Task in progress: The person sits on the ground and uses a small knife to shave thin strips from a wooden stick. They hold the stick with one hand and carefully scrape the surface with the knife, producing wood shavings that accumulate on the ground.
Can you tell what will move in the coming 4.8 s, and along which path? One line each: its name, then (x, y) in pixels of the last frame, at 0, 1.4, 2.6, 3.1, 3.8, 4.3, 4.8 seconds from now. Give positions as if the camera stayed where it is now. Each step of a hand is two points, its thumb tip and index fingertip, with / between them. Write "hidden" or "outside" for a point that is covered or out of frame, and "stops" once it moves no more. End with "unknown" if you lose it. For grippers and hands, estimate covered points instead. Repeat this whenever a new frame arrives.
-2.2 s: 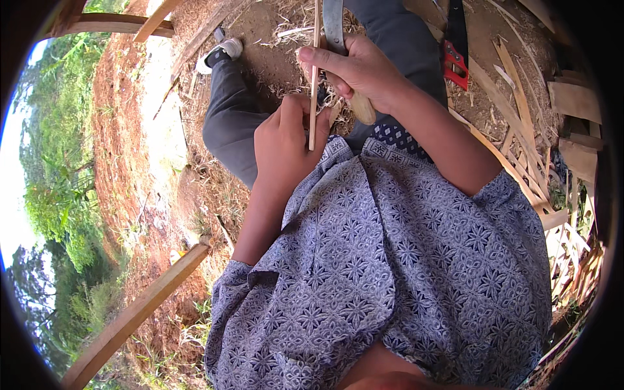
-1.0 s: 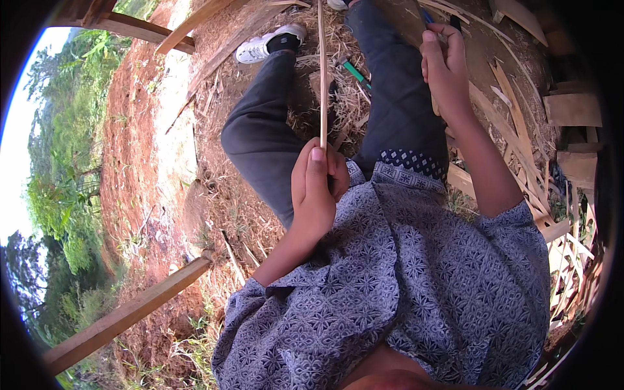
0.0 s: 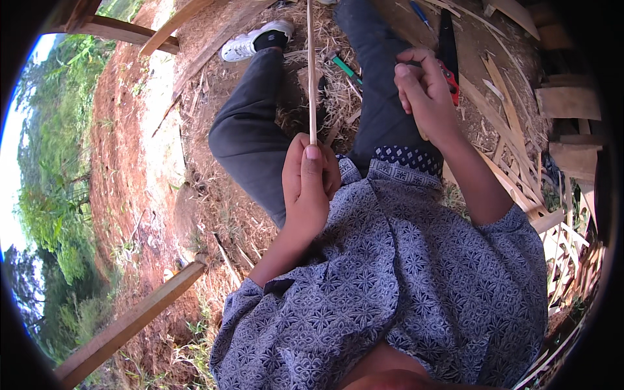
thin wooden stick: (312, 78) (309, 94) (319, 89) (314, 119) (319, 114) stops
curved knife with wooden handle: (413, 83) (423, 66) (371, 97) (362, 113) (338, 122) (345, 105) (332, 114)
left hand: (310, 144)/(323, 160) (316, 158)/(326, 170) (318, 137)/(323, 150) (307, 134)/(304, 145) (319, 129)/(306, 142) (327, 123)/(314, 133) (319, 122)/(306, 133)
right hand: (397, 67)/(395, 61) (419, 42)/(418, 38) (356, 73)/(354, 70) (343, 100)/(344, 99) (334, 121)/(337, 119) (342, 108)/(347, 108) (329, 113)/(335, 113)

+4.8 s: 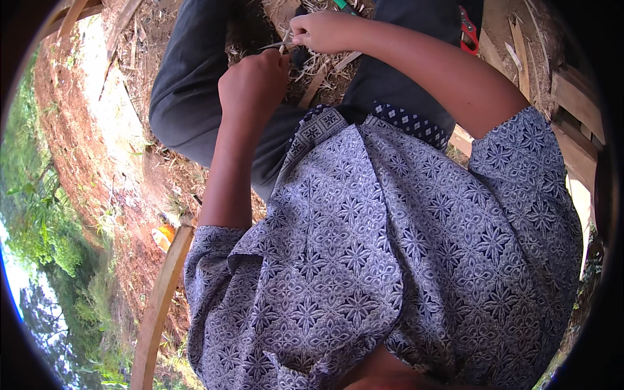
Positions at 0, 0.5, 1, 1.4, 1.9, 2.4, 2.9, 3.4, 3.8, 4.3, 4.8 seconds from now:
thin wooden stick: (285, 42) (281, 47) (281, 48) (289, 42) (292, 47) (294, 52) (288, 51) (288, 45) (283, 42) (278, 45) (276, 40)
curved knife with wooden handle: (297, 41) (311, 27) (299, 41) (312, 26) (309, 37) (309, 37) (302, 38) (311, 35) (333, 23) (304, 33) (329, 17)
left hand: (285, 56)/(269, 70) (288, 52)/(272, 69) (287, 52)/(273, 66) (293, 51)/(279, 64) (302, 56)/(284, 73) (303, 59)/(289, 75) (297, 55)/(284, 71) (294, 46)/(283, 63) (289, 42)/(279, 59) (282, 45)/(272, 62) (275, 45)/(267, 60)
right hand: (294, 40)/(300, 39) (308, 30)/(315, 29) (296, 39)/(305, 38) (300, 26)/(308, 26) (304, 37)/(313, 37) (307, 38)/(313, 36) (299, 38)/(307, 35) (308, 38)/(316, 35) (328, 21)/(333, 22) (304, 36)/(310, 33) (314, 13)/(326, 15)

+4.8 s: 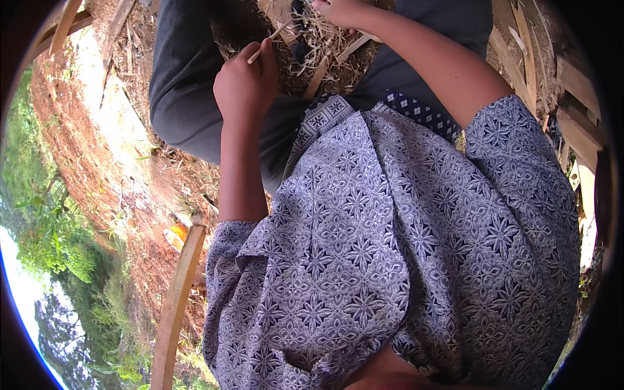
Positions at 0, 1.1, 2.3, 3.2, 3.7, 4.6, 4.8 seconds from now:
thin wooden stick: (272, 37) (295, 52) (296, 43) (293, 37) (292, 47) (283, 53) (272, 51)
curved knife with wooden handle: (326, 8) (336, 20) (313, 33) (300, 26) outside (377, 4) (291, 25)
left hand: (271, 42)/(265, 58) (289, 73)/(315, 80) (302, 51)/(311, 45) (302, 47)/(306, 42) (300, 55)/(309, 56) (287, 62)/(304, 64) (274, 59)/(292, 59)
right hand: (310, 5)/(322, 7) (303, 30)/(316, 42) (311, 34)/(315, 33) (300, 28)/(308, 24) outside outside (292, 26)/(295, 21)

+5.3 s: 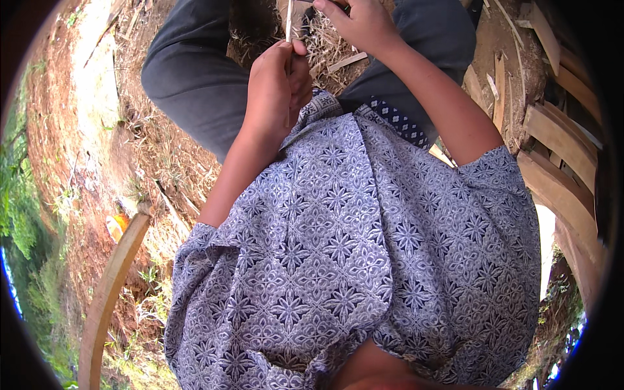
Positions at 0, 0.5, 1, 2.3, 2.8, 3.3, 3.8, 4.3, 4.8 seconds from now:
thin wooden stick: (289, 34) (291, 48) (306, 59) (293, 39) (314, 52) (306, 63) (310, 67) (314, 35) (313, 56)
curved knife with wooden handle: (327, 4) (331, 11) (398, 28) (325, 55) (350, 32) (352, 49) (391, 22) (341, 57) (464, 35)
left hand: (291, 46)/(306, 52) (289, 60)/(308, 68) (299, 68)/(318, 83) (288, 58)/(313, 75) (300, 66)/(324, 86) (302, 65)/(328, 87) (300, 78)/(321, 106) (302, 68)/(327, 89) (307, 83)/(326, 97)
right hand: outside (326, 20)/(326, 15) outside (328, 63)/(320, 47) (399, 21)/(397, 8) (359, 55)/(350, 33) (430, 18)/(424, 8) (344, 65)/(334, 40) (476, 9)/(470, 7)

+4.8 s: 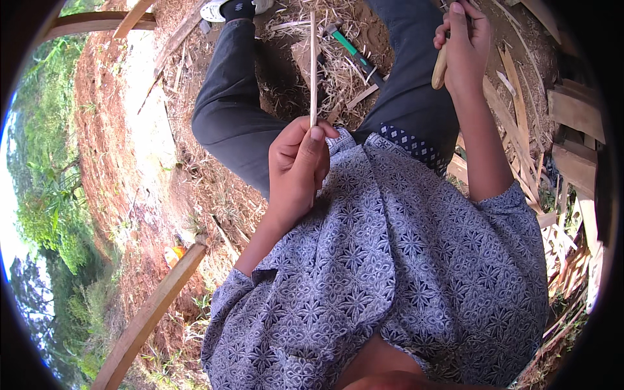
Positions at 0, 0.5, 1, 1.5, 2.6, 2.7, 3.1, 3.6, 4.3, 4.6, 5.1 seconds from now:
thin wooden stick: (314, 102) (328, 108) (325, 117) (335, 120) (320, 97) (321, 95) (305, 100) (324, 116) (314, 127) (316, 122) (320, 129)
curved knife with wooden handle: (449, 39) (365, 42) (362, 65) (449, 13) (360, 48) (361, 43) (418, 46) (431, 27) (458, 21) (367, 51) (435, 29)
left hand: (312, 125)/(333, 134) (327, 132)/(346, 140) (327, 135)/(342, 134) (338, 152)/(350, 147) (323, 131)/(320, 105) (326, 130)/(322, 105) (310, 132)/(302, 108) (321, 149)/(316, 122) (312, 162)/(311, 137) (312, 156)/(312, 131) (314, 163)/(315, 135)
right hand: (447, 7)/(443, 8) (372, 39)/(370, 28) (360, 67)/(355, 47) outside (357, 60)/(354, 43) (361, 53)/(359, 35) (402, 21)/(401, 7) (415, 3)/outside outside (363, 64)/(354, 43) outside

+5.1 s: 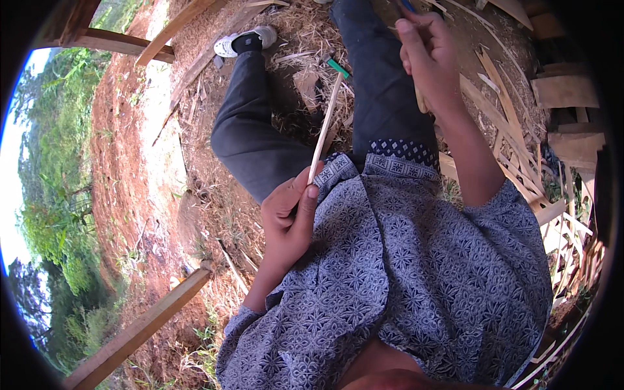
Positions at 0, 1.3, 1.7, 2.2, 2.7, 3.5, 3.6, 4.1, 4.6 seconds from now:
thin wooden stick: (317, 154) (301, 163) (302, 166) (254, 143) (209, 105) (209, 57) (199, 55) outside outside
curved knife with wooden handle: (412, 54) (360, 81) (343, 91) (467, 82) (448, 58) outside outside outside hidden
left hand: (311, 184)/(313, 160) (293, 192)/(313, 182) (295, 193)/(315, 183) (253, 154)/(272, 138) (213, 107)/(216, 92) (233, 45)/(224, 27) (224, 39)/(210, 19) (95, 83)/(93, 71) (70, 106)/(63, 104)
right hand: (401, 27)/(400, 18) (360, 91)/(351, 72) (348, 82)/(343, 63) (465, 64)/(462, 65) (472, 127)/(469, 128) outside outside unknown

